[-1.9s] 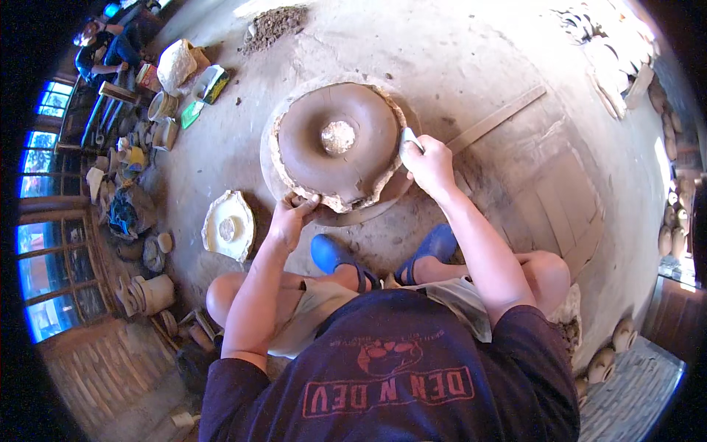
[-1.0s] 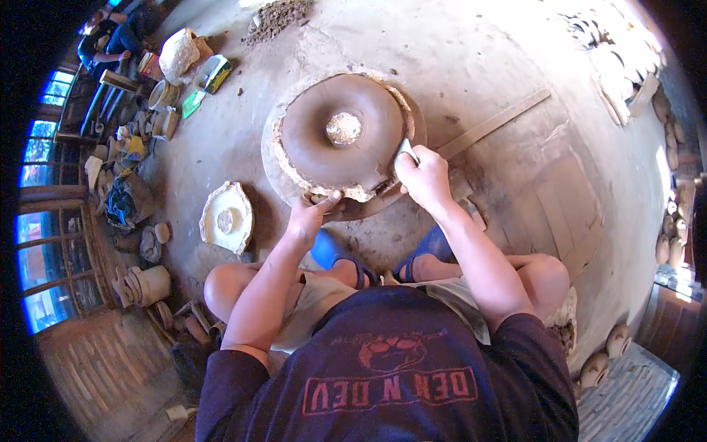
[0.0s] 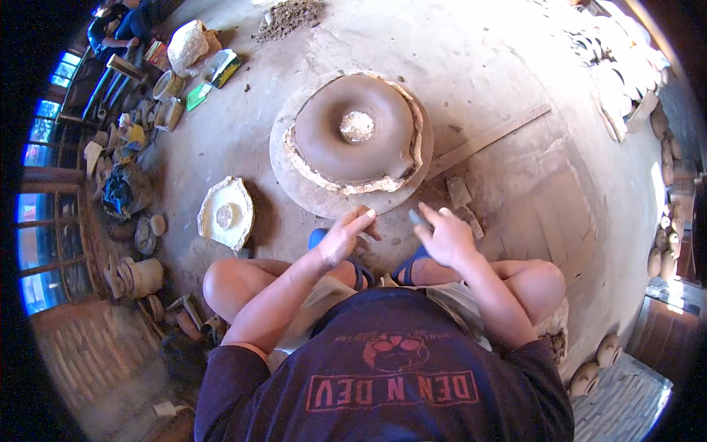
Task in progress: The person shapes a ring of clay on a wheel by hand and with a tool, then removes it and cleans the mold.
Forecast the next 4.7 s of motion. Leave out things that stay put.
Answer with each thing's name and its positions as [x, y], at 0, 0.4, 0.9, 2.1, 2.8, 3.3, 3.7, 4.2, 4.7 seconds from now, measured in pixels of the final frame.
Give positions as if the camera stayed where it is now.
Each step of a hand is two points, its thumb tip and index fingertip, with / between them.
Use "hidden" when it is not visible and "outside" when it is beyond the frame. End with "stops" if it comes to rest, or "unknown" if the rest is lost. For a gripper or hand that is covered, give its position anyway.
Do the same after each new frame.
ring-shaped clay vessel: [356, 128] [356, 128] [353, 127] [355, 123] [354, 122] [348, 119] [348, 122] [339, 128] [314, 126]
white plaster mold half: [355, 134] [355, 134] [353, 132] [357, 128] [357, 128] [352, 126] [347, 124] [338, 126] [305, 117]
small blue-gray scraper: [418, 219] [387, 248] [377, 250] stops
round pottery wheel: [351, 147] [351, 147] [349, 147] [353, 143] [347, 147] [388, 192] stops
left hand: [374, 214]/[376, 220] [393, 229]/[395, 243] [283, 150]/[284, 147] [298, 174]/[296, 168] [294, 181]/[298, 182] [328, 183]/[339, 179] [262, 94]/[266, 105] [261, 105]/[297, 114] [207, 119]/[251, 107]
right hand: [418, 221]/[424, 205] [394, 238]/[399, 233] [419, 174]/[419, 171] [392, 183]/[406, 151] [472, 218]/[475, 215] [475, 175]/[477, 172] [401, 99]/[397, 110] [375, 75]/[365, 89] [345, 61]/[341, 62]

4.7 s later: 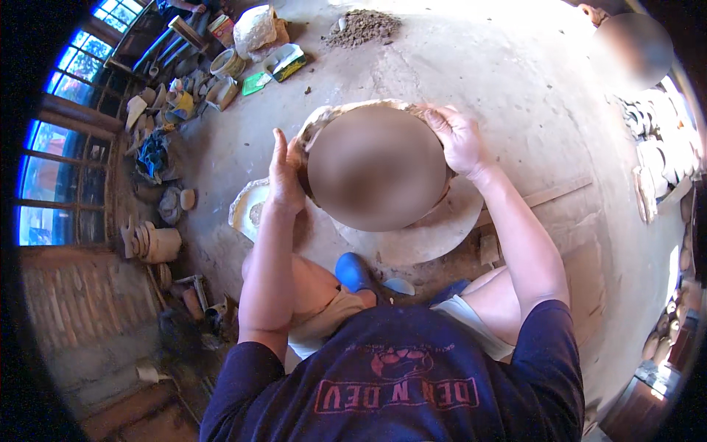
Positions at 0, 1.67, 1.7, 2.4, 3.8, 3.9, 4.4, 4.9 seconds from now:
ring-shaped clay vessel: [377, 167] [452, 235] [454, 235] [454, 235] [447, 232] [447, 233] [449, 233] [446, 228]
white plaster mold half: [370, 155] [449, 188] [452, 188] [456, 189] [447, 181] [446, 182] [448, 182] [443, 177]
left hand: [269, 130]/[316, 126] [494, 212]/[471, 175] [497, 215]/[475, 178] [499, 212]/[479, 176] [472, 192]/[468, 174] [477, 194]/[467, 174] [495, 201]/[473, 176] [472, 184]/[467, 171]
right hand: [425, 112]/[418, 108] [499, 211]/[465, 187] [499, 213]/[466, 189] stops

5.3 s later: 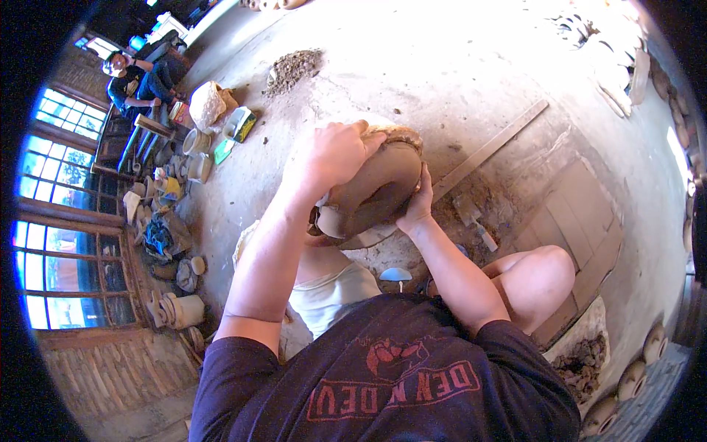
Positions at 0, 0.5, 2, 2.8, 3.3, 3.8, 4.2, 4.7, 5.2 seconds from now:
ring-shaped clay vessel: [376, 190] [372, 190] [354, 164] [367, 161] [369, 155] stops
white plaster mold half: [352, 151] [350, 153] [316, 178] [331, 173] [338, 168] [333, 166] [340, 163] [344, 155] [349, 156]
left hand: [379, 138]/[361, 134] [375, 134]/[358, 134] [343, 112]/[332, 114] [344, 110]/[345, 112] [349, 108]/[351, 113] [344, 108]/[354, 107] [342, 97]/[357, 99] [333, 92]/[349, 90] [333, 91]/[340, 99]
right hand: [427, 162]/[392, 156] [428, 163]/[393, 157] [396, 131]/[376, 140] [399, 133]/[389, 149] [411, 159]/[407, 158] [352, 230]/[367, 228] [363, 224]/[373, 224] [369, 219]/[378, 214] [373, 219]/[382, 218]

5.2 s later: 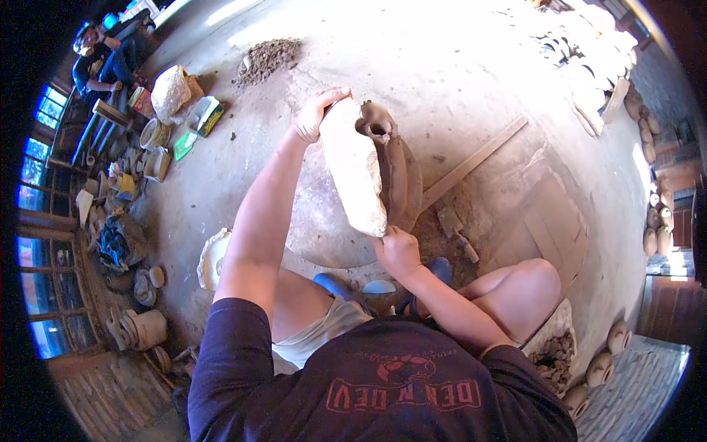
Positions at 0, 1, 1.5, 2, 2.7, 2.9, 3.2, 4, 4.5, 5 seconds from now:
white plaster mold half: [355, 167] [207, 294] [221, 315] [190, 277] [232, 246] [221, 256] [215, 262] stops
left hand: [345, 90]/[352, 101] [129, 302]/[127, 267] [197, 358]/[192, 332] [188, 307]/[180, 307] [231, 267]/[220, 276] [221, 281]/[217, 282] [226, 283]/[227, 284] [203, 281]/[199, 288] [242, 284]/[234, 276] [255, 288]/[257, 288]
right hand: [373, 237]/[382, 235] [300, 270]/[281, 254] [234, 243]/[209, 243] [356, 268]/[340, 251] [450, 283]/[448, 266] [434, 279]/[434, 262] [456, 275]/[456, 254] [494, 265]/[511, 232] [493, 228]/[490, 201] [477, 226]/[467, 209]

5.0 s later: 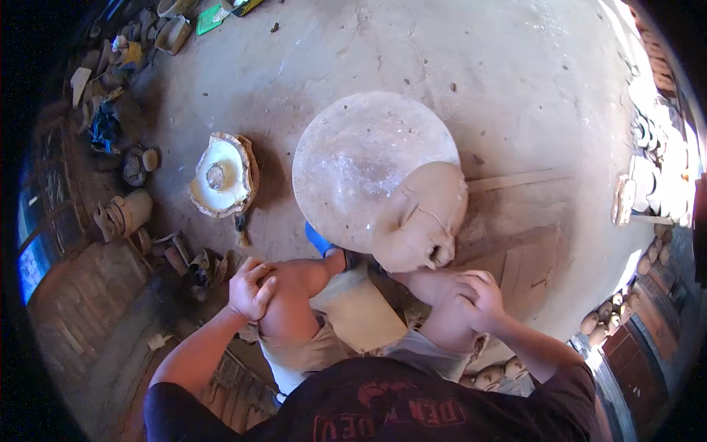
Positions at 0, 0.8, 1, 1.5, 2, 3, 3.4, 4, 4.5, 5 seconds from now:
ring-shaped clay vessel: [421, 218] [421, 217] [417, 226] [355, 357] hidden hidden hidden hidden hidden hidden
left hand: [276, 281]/[273, 269] [369, 222]/[396, 217] [370, 224]/[393, 219] [286, 334]/[283, 276] unknown
right hand: [458, 301]/[462, 280] [424, 158]/[426, 168] [430, 179]/[430, 176] [431, 356]/[453, 294] unknown

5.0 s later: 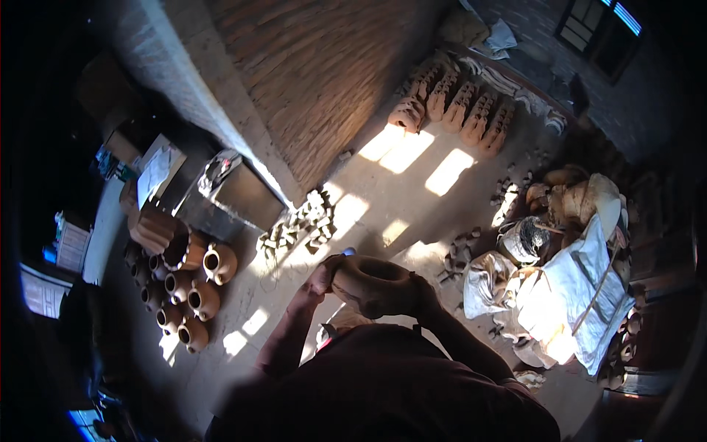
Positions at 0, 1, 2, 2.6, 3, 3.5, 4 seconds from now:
ring-shaped clay vessel: [374, 285] [396, 107] [393, 127] stops
left hand: [342, 259]/[354, 261] [380, 112]/[382, 118] [383, 124]/[384, 128] [376, 125]/[372, 132] [342, 151]/[338, 151] [343, 163]/[341, 163] [355, 146]/[349, 146]
right hand: [414, 273]/[402, 275] [413, 102]/[406, 105] [406, 130]/[402, 133] [412, 135]/[411, 143] [406, 164]/[408, 170] [394, 159]/[395, 164] [398, 165]/[398, 171]

